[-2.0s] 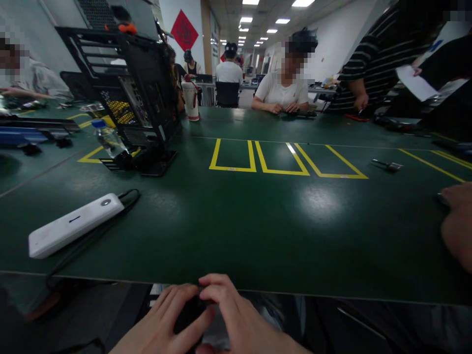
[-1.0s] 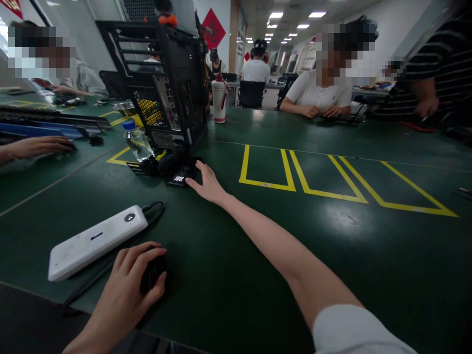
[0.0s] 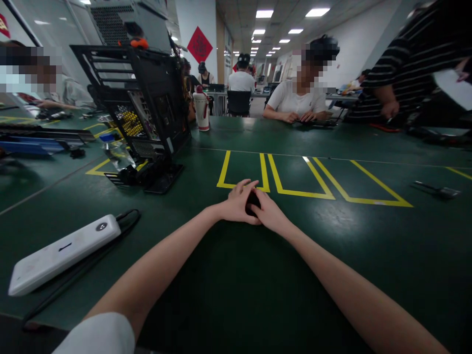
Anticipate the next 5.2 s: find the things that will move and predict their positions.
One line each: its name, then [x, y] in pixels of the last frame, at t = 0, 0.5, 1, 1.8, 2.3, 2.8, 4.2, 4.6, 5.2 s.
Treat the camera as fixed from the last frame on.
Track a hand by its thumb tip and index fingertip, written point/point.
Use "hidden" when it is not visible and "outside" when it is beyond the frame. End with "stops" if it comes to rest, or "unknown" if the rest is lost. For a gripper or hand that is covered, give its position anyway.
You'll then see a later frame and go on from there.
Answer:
left hand: [255, 218]/[257, 180] [180, 175]/[162, 165] [182, 174]/[161, 163] [156, 188]/[149, 182] [163, 159]/[158, 160] [148, 179]/[155, 175] [150, 184]/[156, 178] [152, 187]/[161, 179] [170, 189]/[153, 173]

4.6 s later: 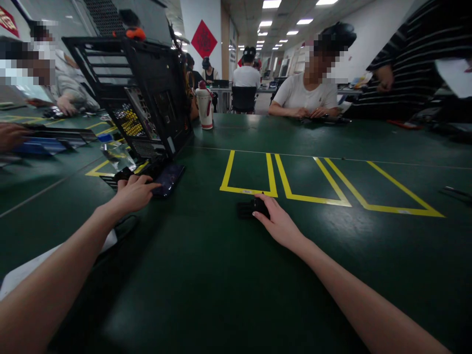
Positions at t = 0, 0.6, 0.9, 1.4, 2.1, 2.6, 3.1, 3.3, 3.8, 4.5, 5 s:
small black finned component: [251, 208] [251, 209] [253, 209] [253, 208] [253, 208] [253, 209] [252, 209] [253, 209] [262, 213] [272, 214] [262, 221]
left hand: [152, 190]/[161, 182] [171, 193]/[153, 175] [166, 193]/[151, 170] [166, 194]/[158, 173] [166, 195]/[161, 182] [166, 194]/[154, 185] [166, 194]/[150, 176] [166, 194]/[149, 177] [249, 215]/[245, 191] [280, 228]/[281, 200] [264, 236]/[272, 209]
right hand: [258, 212]/[256, 196] [257, 212]/[255, 196] [258, 212]/[256, 196] [258, 212]/[256, 196] [257, 212]/[255, 196] [257, 212]/[255, 196] [258, 212]/[256, 196] [257, 213]/[255, 196] [269, 219]/[267, 200] [281, 218]/[275, 198] [269, 233]/[270, 217]

